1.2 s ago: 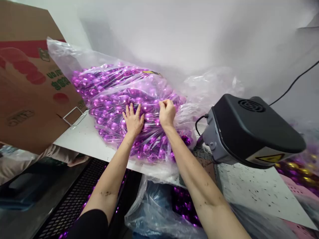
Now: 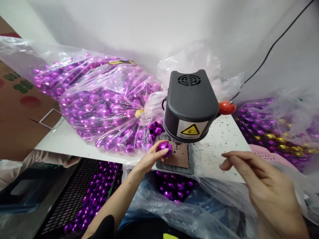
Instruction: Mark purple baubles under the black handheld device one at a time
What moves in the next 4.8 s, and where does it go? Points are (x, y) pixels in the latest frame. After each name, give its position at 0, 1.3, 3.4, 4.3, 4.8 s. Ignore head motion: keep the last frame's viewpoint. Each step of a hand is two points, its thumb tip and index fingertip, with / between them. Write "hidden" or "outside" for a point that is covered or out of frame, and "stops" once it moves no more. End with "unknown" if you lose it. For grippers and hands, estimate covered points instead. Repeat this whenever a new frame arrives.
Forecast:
red press lever handle: (227, 108) (227, 108) (230, 152) (235, 116) (232, 105)
shiny purple bauble: (165, 149) (176, 151) (176, 150) hidden hidden
shiny purple bauble: hidden (152, 136) (152, 136) (152, 136) (165, 147)
left hand: (168, 149)/(168, 142) (182, 154)/(178, 143) (183, 155)/(179, 145) (152, 128)/(153, 118) (162, 141)/(167, 142)
right hand: (230, 159)/(226, 158) (248, 104)/(244, 93) (220, 140)/(220, 135) (220, 105)/(222, 110) (217, 96)/(219, 105)

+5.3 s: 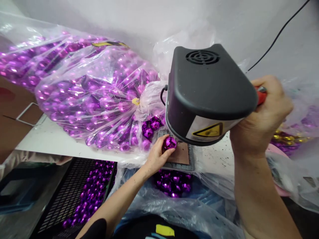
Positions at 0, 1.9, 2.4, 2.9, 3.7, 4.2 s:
red press lever handle: (260, 96) hidden (231, 169) (260, 152) (270, 126) (267, 112)
shiny purple bauble: (170, 145) (177, 148) (178, 148) (178, 147) hidden hidden
shiny purple bauble: (146, 144) (146, 144) (146, 144) (146, 144) (144, 139) (160, 144)
left hand: (173, 148)/(170, 136) (182, 153)/(178, 141) (183, 152)/(179, 141) (182, 151)/(179, 140) (151, 134)/(153, 127) (156, 139)/(162, 136)

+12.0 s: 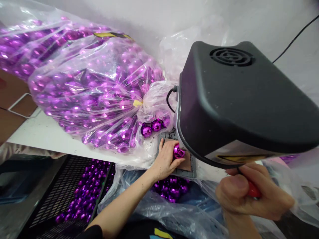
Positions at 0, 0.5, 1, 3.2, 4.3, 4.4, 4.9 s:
red press lever handle: (252, 189) hidden hidden (303, 108) (251, 188) (250, 188) (243, 187)
shiny purple bauble: (146, 131) (146, 131) (146, 131) (178, 152) stops

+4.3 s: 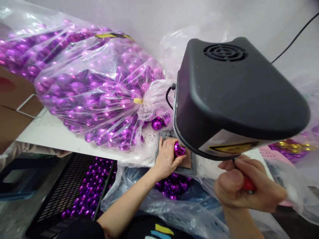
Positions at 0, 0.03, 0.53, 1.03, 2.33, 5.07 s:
red press lever handle: (248, 183) (247, 183) (241, 182) (293, 154) (297, 99) (295, 149)
shiny purple bauble: (179, 149) (180, 149) (180, 150) (175, 156) hidden hidden
shiny purple bauble: (158, 123) (158, 123) (158, 123) (158, 123) (166, 146) (175, 157)
left hand: (184, 155)/(183, 144) (184, 155)/(183, 144) (183, 154)/(181, 142) (179, 163)/(177, 148) (169, 146)/(168, 138) (182, 165)/(178, 150)
right hand: (226, 165)/(225, 161) (226, 165)/(225, 161) (219, 162)/(220, 159) (262, 148)/(249, 138) (268, 87)/(254, 96) (277, 144)/(257, 134)

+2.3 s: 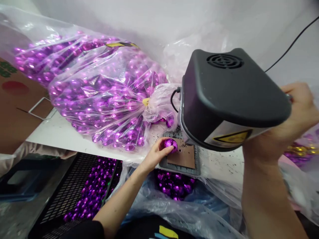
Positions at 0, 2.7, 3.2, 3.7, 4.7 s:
red press lever handle: (290, 99) (289, 142) (293, 142) (292, 139) (290, 108)
shiny purple bauble: (170, 146) (179, 157) hidden hidden hidden
shiny purple bauble: (169, 121) (169, 121) (169, 122) (170, 128) (171, 145)
left hand: (174, 145)/(173, 139) (186, 164)/(182, 149) (166, 132)/(173, 128) unknown
right hand: (264, 89)/(253, 97) (273, 137)/(256, 131) (268, 128)/(257, 121) (261, 127)/(259, 124) (267, 91)/(257, 104)

